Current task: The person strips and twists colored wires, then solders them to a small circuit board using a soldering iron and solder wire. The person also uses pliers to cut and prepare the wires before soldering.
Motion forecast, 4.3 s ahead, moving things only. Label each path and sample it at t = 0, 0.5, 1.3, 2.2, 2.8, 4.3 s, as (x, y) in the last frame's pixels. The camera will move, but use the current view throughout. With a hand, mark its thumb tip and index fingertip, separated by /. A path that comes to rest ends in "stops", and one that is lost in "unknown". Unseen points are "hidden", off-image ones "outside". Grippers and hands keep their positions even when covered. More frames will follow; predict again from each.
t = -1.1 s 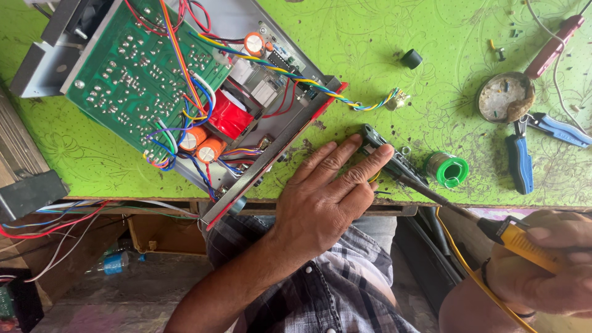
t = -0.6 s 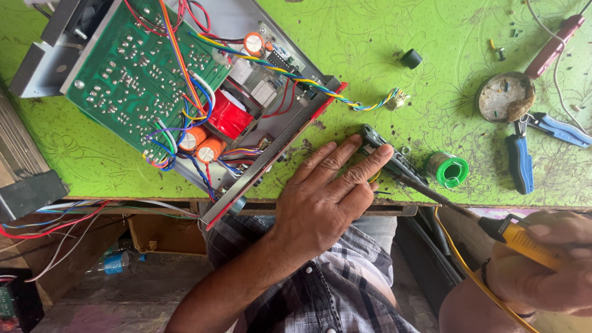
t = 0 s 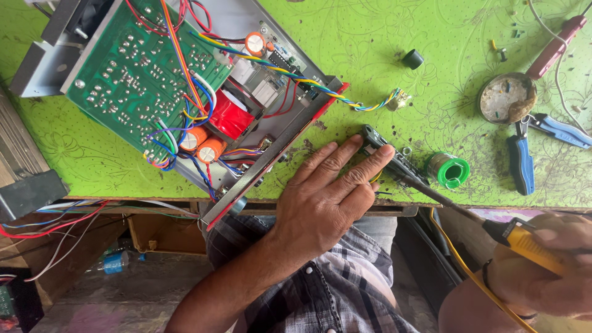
yellow-handled soldering iron: (503, 233) (500, 232) (500, 229) (517, 251) (511, 244) (502, 235)
right hand: (590, 270)/(556, 258) (590, 267)/(557, 258) (569, 243)/(556, 245) outside/(551, 263) (587, 297)/(551, 257) (588, 283)/(552, 256)

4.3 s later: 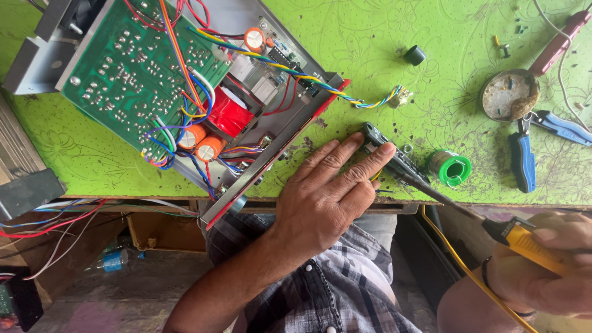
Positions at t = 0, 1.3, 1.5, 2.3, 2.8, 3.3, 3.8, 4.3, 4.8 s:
yellow-handled soldering iron: (502, 232) (546, 262) (546, 262) (569, 272) (569, 275) (543, 260) (538, 239) (535, 226) (529, 219)
right hand: (588, 280)/(552, 253) (591, 280)/(572, 266) (591, 279)/(575, 266) outside/(591, 274) (579, 271)/(588, 273) (563, 247)/(583, 257) (576, 227)/outside (586, 223)/outside (583, 217)/outside

